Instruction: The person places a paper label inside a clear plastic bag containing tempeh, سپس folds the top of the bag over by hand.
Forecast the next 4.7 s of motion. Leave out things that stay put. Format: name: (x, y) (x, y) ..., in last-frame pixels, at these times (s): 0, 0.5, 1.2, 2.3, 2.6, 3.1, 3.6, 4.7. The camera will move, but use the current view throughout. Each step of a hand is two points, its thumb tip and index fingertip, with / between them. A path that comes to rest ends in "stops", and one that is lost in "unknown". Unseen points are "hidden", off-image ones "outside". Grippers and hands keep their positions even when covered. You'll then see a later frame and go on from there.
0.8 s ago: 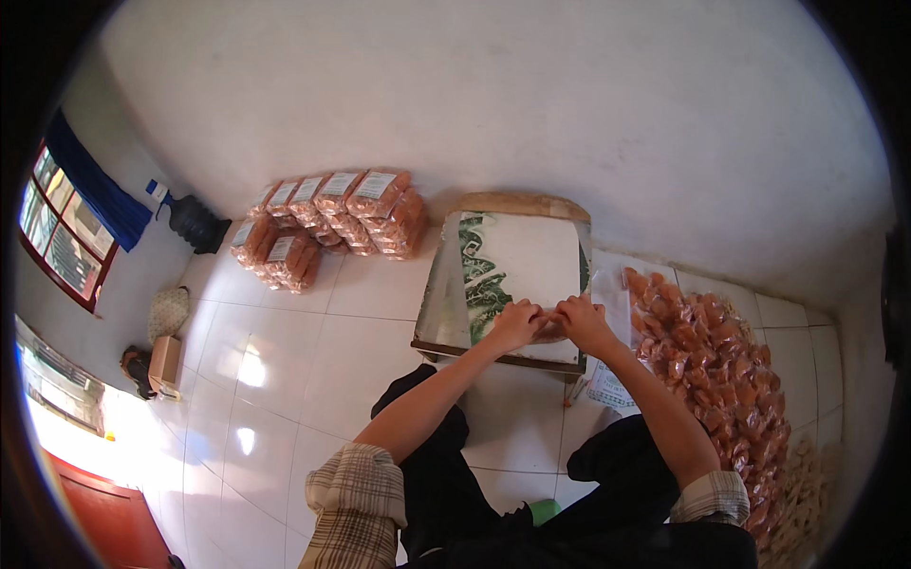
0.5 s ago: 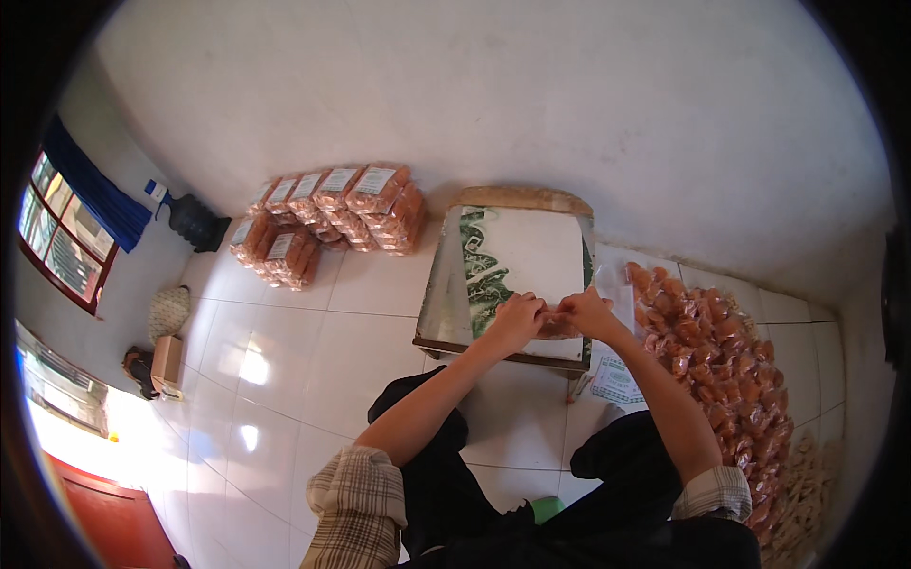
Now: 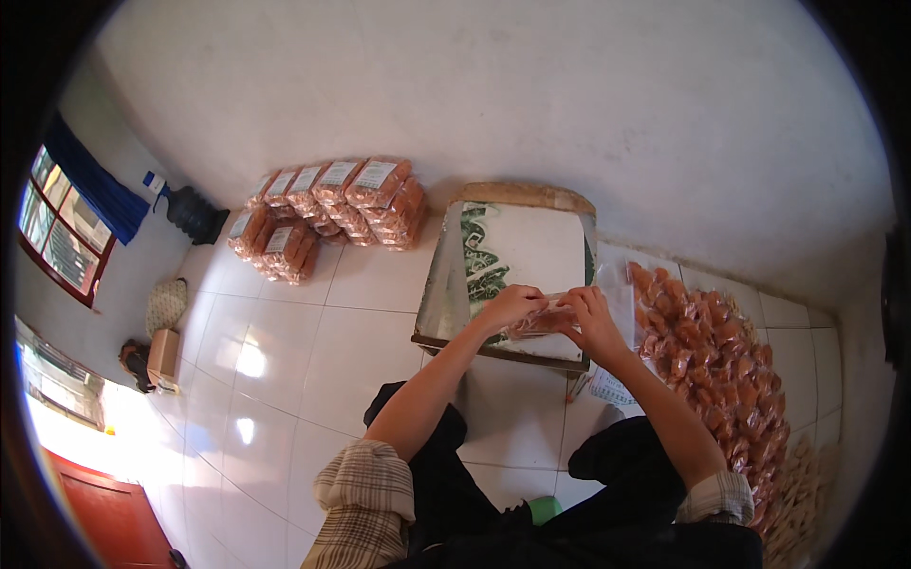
left hand: (545, 304)/(543, 310) (545, 307)/(541, 318) (543, 312)/(538, 316) (545, 326)/(551, 315) (542, 324)/(549, 315) (545, 327)/(545, 316) (545, 287)/(546, 284) (543, 346)/(541, 349)
right hand: (558, 323)/(562, 300) (555, 328)/(560, 311) (555, 325)/(561, 318) (563, 337)/(568, 319) (560, 335)/(565, 320) (564, 327)/(565, 321) (564, 287)/(565, 283) (564, 352)/(560, 343)

